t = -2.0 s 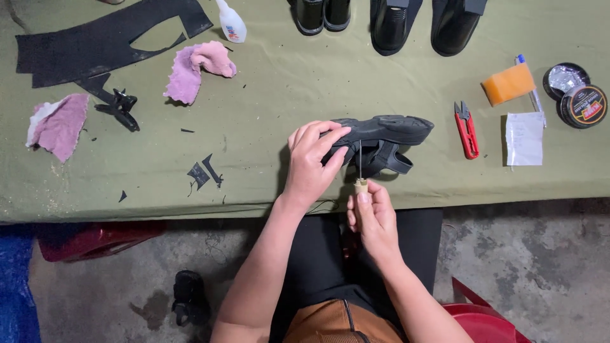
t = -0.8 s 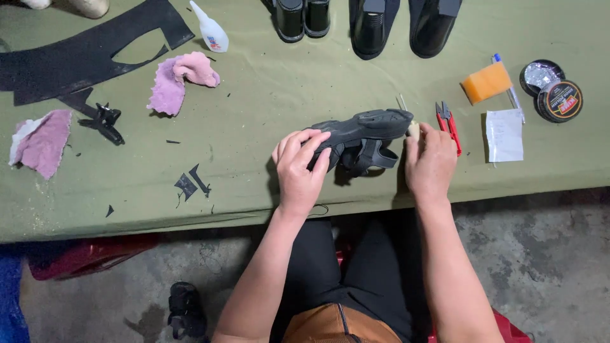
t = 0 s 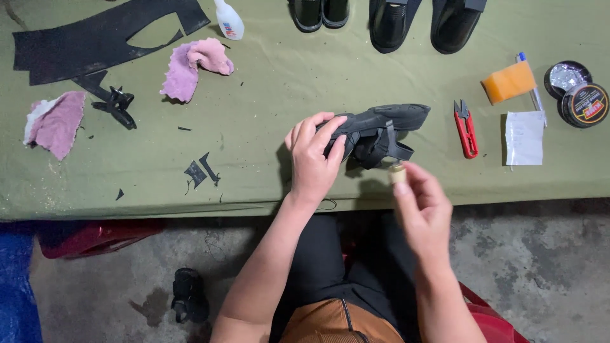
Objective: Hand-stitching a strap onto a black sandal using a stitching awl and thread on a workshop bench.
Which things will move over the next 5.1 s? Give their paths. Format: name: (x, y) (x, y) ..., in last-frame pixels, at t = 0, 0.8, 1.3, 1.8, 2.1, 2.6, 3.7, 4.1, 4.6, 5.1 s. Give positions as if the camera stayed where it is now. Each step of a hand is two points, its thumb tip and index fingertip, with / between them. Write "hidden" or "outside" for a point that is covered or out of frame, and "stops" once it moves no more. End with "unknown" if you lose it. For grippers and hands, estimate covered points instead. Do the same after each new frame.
wooden-handled stitching awl: (397, 172) (359, 178) (357, 180) (349, 186) (359, 184) (359, 189) (360, 223) (365, 224) (363, 219) (355, 194)
black thread: (329, 203) (329, 203) (329, 203) (329, 203) (329, 203) (329, 203) (294, 203) (293, 208) (331, 208) (323, 203)
left hand: (344, 137)/(344, 120) (338, 137)/(338, 117) (334, 138)/(335, 118) (335, 139)/(336, 119) (336, 141)/(336, 116) (341, 148)/(338, 136) (359, 140)/(344, 152) (343, 146)/(341, 154) (313, 166)/(314, 167) (314, 138)/(319, 130)
right hand: (399, 183)/(403, 162) (365, 187)/(362, 172) (362, 188)/(358, 173) (356, 195)/(351, 179) (362, 197)/(360, 181) (362, 201)/(360, 186) (364, 233)/(360, 217) (370, 235)/(364, 217) (368, 230)/(364, 211) (358, 207)/(357, 189)

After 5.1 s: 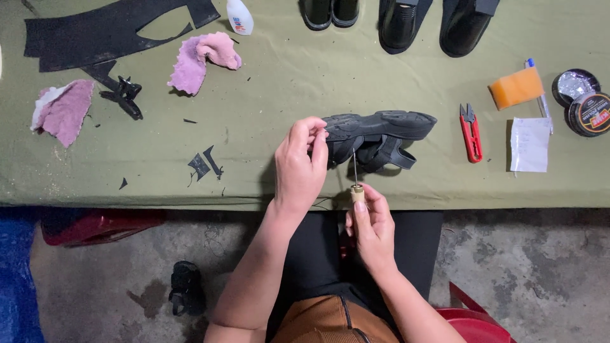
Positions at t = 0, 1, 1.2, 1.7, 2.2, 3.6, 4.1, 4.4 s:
wooden-handled stitching awl: (357, 192) (400, 182) (385, 165) (381, 164) (355, 184) (354, 172) stops
left hand: (319, 134)/(324, 126) (343, 139)/(345, 117) (342, 139)/(344, 118) (358, 146)/(345, 120) (345, 135)/(344, 119) (343, 129)/(348, 115) (343, 128)/(345, 114) (343, 126)/(345, 111)
right hand: (360, 205)/(359, 188) (384, 189)/(391, 165) (373, 172)/(379, 146) (381, 169)/(373, 148) (358, 192)/(351, 180) (355, 178)/(347, 175) (359, 179)/(351, 174) (355, 176)/(349, 172)

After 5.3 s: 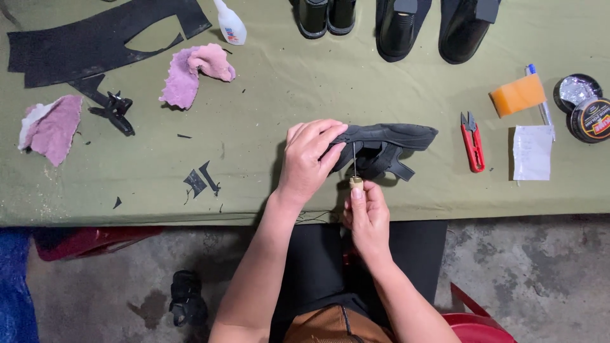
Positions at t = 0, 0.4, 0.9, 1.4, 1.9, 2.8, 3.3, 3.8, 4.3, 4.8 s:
right hand: (357, 190)/(349, 186) (355, 190)/(352, 185) (359, 190)/(357, 184) (357, 192)/(356, 184) (359, 191)/(355, 186) (356, 190)/(357, 184) (360, 190)/(364, 180) (356, 189)/(359, 180) (352, 187)/(355, 180) (350, 190)/(352, 180)

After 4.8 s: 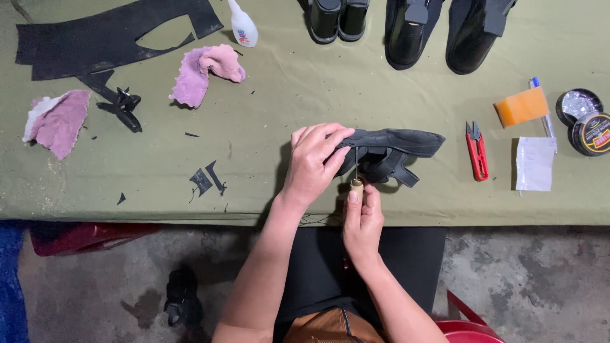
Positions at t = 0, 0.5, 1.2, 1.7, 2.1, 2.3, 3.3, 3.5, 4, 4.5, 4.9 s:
wooden-handled stitching awl: (356, 185) (357, 183) (360, 185) (358, 182) (364, 182) (364, 181) (367, 178) (370, 179) stops
right hand: (355, 193)/(357, 183) (358, 192)/(355, 184) (360, 192)/(355, 185) (359, 190)/(358, 181) (364, 191)/(367, 181) (365, 190)/(366, 179) (364, 189)/(376, 173) (365, 190)/(377, 175) stops

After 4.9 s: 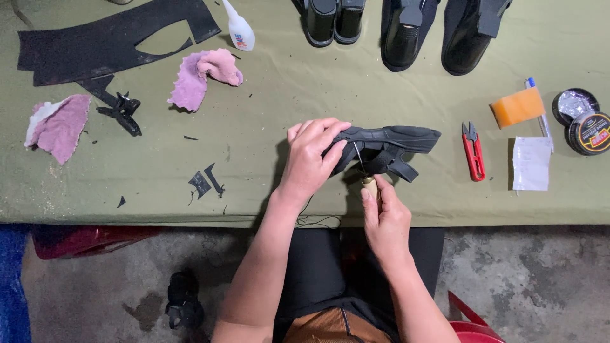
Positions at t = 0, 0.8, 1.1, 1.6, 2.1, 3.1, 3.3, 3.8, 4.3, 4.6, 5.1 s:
wooden-handled stitching awl: (369, 184) (364, 183) (364, 183) (361, 181) (359, 178) stops
right hand: (366, 193)/(374, 178) (364, 194)/(371, 179) (363, 193)/(371, 179) (360, 189)/(368, 175) (356, 185)/(367, 171) (357, 180)/(350, 175) (353, 182)/(365, 175) (361, 182)/(348, 173) (356, 182)/(364, 177) (361, 181)/(348, 175) (355, 181)/(361, 179)

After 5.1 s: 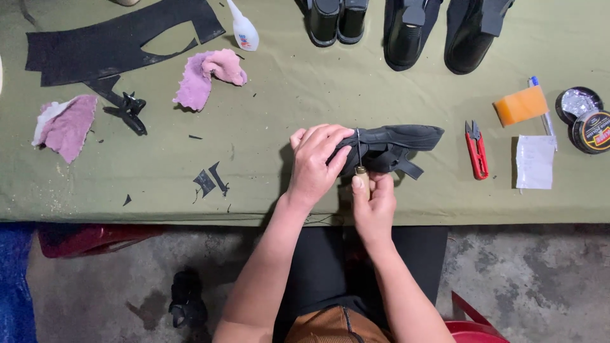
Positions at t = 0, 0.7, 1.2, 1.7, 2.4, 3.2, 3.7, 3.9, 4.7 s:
black thread: (318, 217) (318, 217) (338, 223) (322, 212) stops
left hand: (351, 146)/(353, 133) (351, 158)/(348, 138) (349, 161)/(343, 161) (373, 134)/(368, 140) (335, 114)/(345, 130) (351, 130)/(353, 134) (354, 132)/(355, 138) (355, 136)/(356, 142) (365, 111)/(367, 127)

